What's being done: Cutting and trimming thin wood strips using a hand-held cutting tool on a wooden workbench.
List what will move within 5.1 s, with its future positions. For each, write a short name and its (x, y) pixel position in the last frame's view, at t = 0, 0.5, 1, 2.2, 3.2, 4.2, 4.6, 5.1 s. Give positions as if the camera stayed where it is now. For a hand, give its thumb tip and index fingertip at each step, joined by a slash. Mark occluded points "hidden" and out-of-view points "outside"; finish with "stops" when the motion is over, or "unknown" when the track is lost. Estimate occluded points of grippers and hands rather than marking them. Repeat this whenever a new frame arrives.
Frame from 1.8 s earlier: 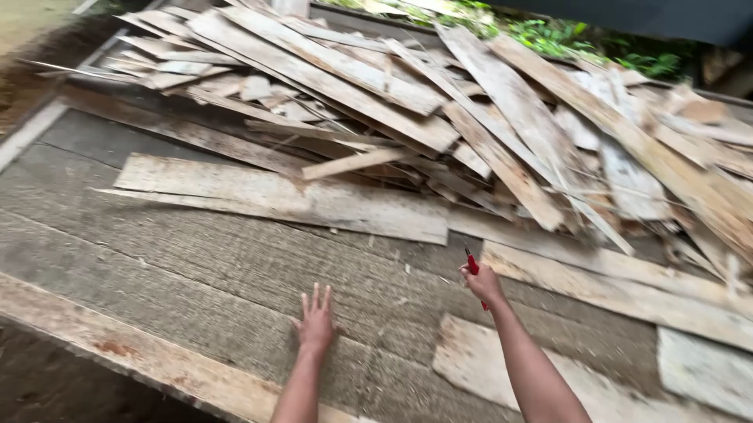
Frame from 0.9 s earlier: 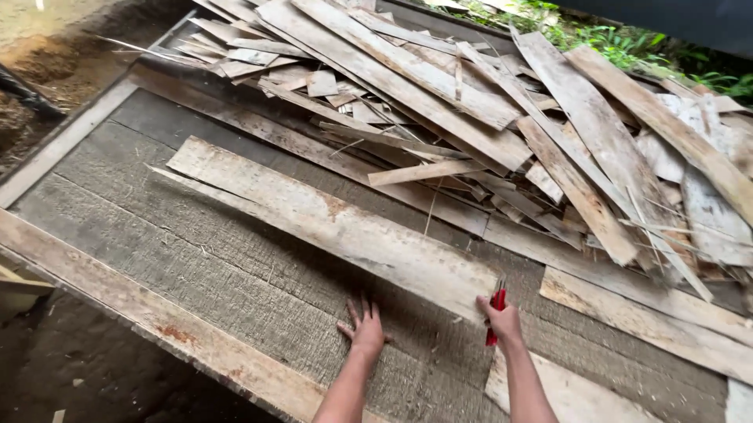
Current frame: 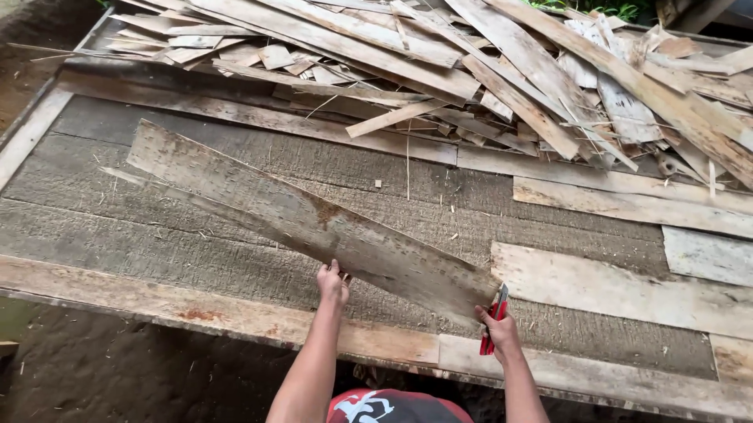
red utility knife: (495, 317) (481, 338) (481, 314) (479, 307) (498, 274) (274, 180) (265, 180) (297, 193)
wide wood strip with brown knot: (318, 229) (302, 242) (303, 232) (293, 219) (330, 239) (302, 226) stops
left hand: (334, 259)/(327, 258) (329, 272)/(321, 270) (328, 265)/(319, 262) (336, 262)/(331, 255) (350, 269)/(341, 259) (291, 221)/(264, 197) stops
right hand: (476, 307)/(486, 309) (465, 326)/(473, 318) (460, 317)/(464, 307) (456, 312)/(475, 302) (488, 284)/(495, 282) (278, 186)/(287, 190) (271, 185)/(279, 191) (304, 195)/(310, 203)

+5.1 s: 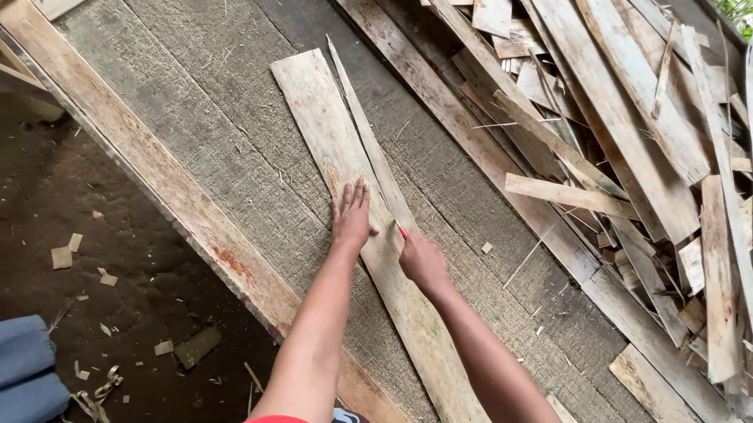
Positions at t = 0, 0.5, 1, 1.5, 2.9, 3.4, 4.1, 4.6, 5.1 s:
red utility knife: (404, 234) (407, 238) (431, 284) (428, 289) (442, 323) (456, 355) (462, 371) (478, 414) (480, 415)
left hand: (376, 233)/(366, 187) (392, 257)/(381, 215) (393, 256)/(383, 214) (410, 288)/(404, 252) (423, 320)/(424, 286) (421, 320)/(423, 286) (438, 361)/(444, 326) (437, 362)/(443, 326) (454, 409)/(460, 365)
right hand: (410, 247)/(408, 252) (411, 250)/(410, 253) (438, 302)/(434, 302) (433, 306)/(431, 305) (446, 336)/(443, 337) (458, 374)/(456, 373) (465, 392)/(463, 389) outside outside

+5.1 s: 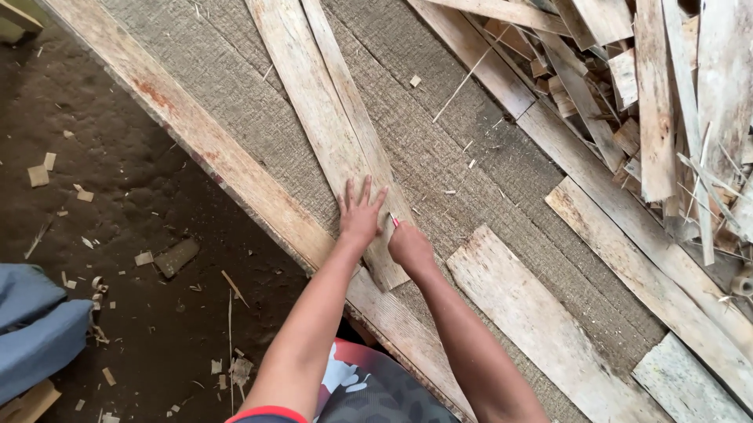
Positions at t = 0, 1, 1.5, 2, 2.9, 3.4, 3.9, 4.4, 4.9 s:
red utility knife: (397, 222) (429, 301) (430, 239) (460, 237) (425, 262) (462, 269) (457, 315) (464, 276) (486, 263)
wide wood strip with brown knot: (322, 94) (322, 94) (322, 94) (322, 94) (316, 102) (339, 114) (373, 124) (363, 98) (360, 57)
narrow tapered wood strip: hidden hidden (348, 91) (373, 83) (707, 109) stops
left hand: (380, 232)/(385, 191) (380, 232)/(385, 189) (382, 237)/(373, 191) (383, 236)/(373, 191) (345, 233)/(359, 205) (366, 202)/(376, 194) (382, 178)/(359, 170) (372, 152)/(372, 153) (434, 115)/(441, 114)
right hand: (397, 238)/(399, 243) (427, 311)/(433, 314) (411, 256)/(427, 245) (446, 250)/(450, 242) (409, 267)/(413, 265) (447, 266)/(448, 260) (443, 305)/(447, 310) (449, 267)/(452, 257) (514, 260)/(487, 250)

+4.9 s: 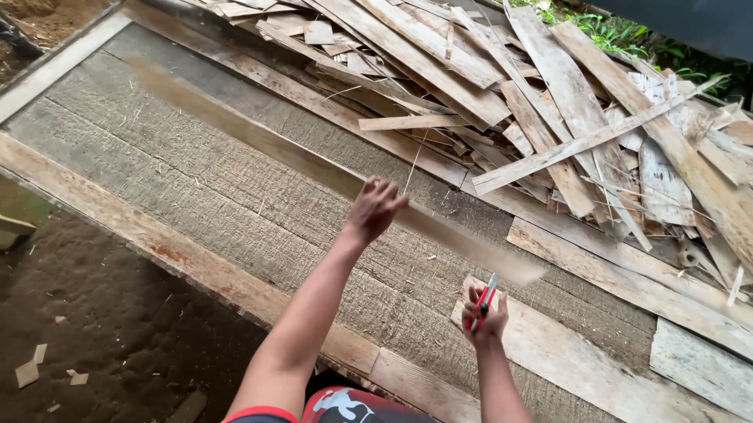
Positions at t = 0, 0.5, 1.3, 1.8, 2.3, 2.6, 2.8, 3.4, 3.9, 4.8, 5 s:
red utility knife: (484, 303) (370, 272) (403, 207) (431, 240) (370, 227) (304, 176) (284, 162) (259, 147) (277, 163) (303, 180) (316, 191)
wide wood strip with brown knot: (335, 179) (432, 155) (370, 152) (373, 235) (363, 261) (357, 265) stops
left hand: (401, 202)/(406, 200) (438, 127)/(439, 123) (345, 135)/(344, 119) (327, 218)/(323, 216) (287, 210)/(280, 203) (272, 177)/(258, 163) (274, 176)/(257, 157) (270, 182)/(258, 157) (278, 182)/(259, 161) (298, 197)/(282, 177) (298, 196)/(281, 175)
right hand: (504, 292)/(480, 291) (354, 251)/(361, 250) (380, 202)/(389, 197) (426, 264)/(425, 256) (363, 232)/(367, 235) (302, 181)/(310, 186) (285, 166)/(292, 172) (264, 152)/(269, 160) (281, 168)/(290, 173) (307, 187)/(312, 193) (322, 198)/(326, 205)

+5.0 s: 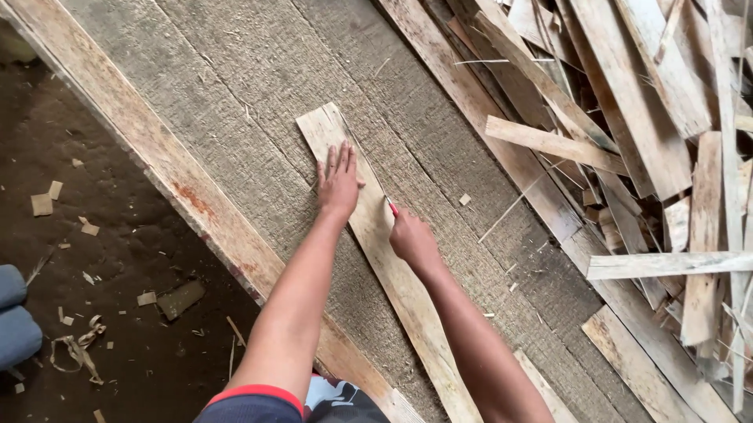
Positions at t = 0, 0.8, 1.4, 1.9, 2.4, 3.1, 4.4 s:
red utility knife: (393, 209) (413, 246) (426, 265) (447, 303) (442, 297) (464, 335) (425, 220)
wide wood strip with brown knot: (386, 253) (386, 253) (386, 253) (386, 253) (395, 262) (399, 268) (399, 259)
left hand: (363, 186)/(352, 150) (387, 233)/(379, 196) (407, 265)/(403, 230) (419, 281)/(413, 246) (430, 297)/(417, 255) (429, 301)/(400, 272) (418, 278)/(410, 231)
right hand: (397, 226)/(397, 229) (418, 261)/(416, 264) (432, 281)/(429, 280) (452, 320)/(448, 318) (446, 314)/(444, 311) (467, 350)/(467, 348) (429, 236)/(428, 235)

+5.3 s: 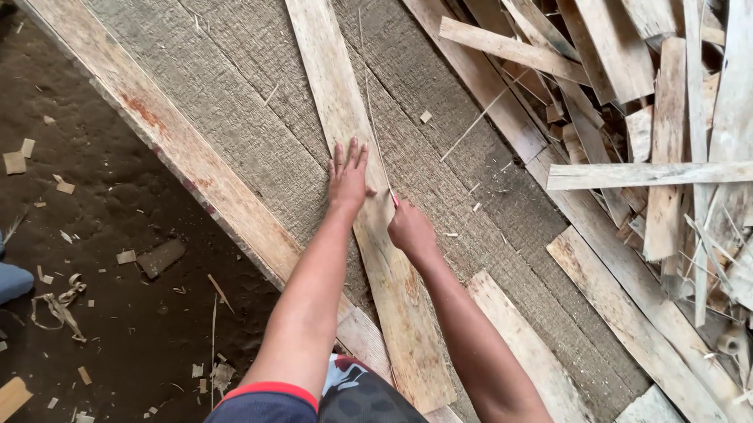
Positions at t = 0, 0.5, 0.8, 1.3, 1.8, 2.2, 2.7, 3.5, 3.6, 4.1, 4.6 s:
red utility knife: (395, 201) (401, 216) (408, 243) (413, 257) (429, 301) (443, 297) (419, 259) (416, 262) (419, 274) (430, 311) (440, 303)
left hand: (374, 195)/(365, 146) (382, 229)/(380, 184) (380, 229)/(378, 185) (395, 265)/(398, 221) (395, 268)/(398, 226) (403, 297)/(397, 248) stops
right hand: (399, 216)/(400, 219) (403, 232)/(404, 233) (413, 262)/(409, 261) (416, 273)/(416, 273) (432, 319)/(430, 316) (440, 309)/(438, 308) (419, 270)/(421, 271) (417, 277)/(419, 274) (419, 293)/(420, 289) (434, 328)/(435, 326) (438, 315)/(437, 315)

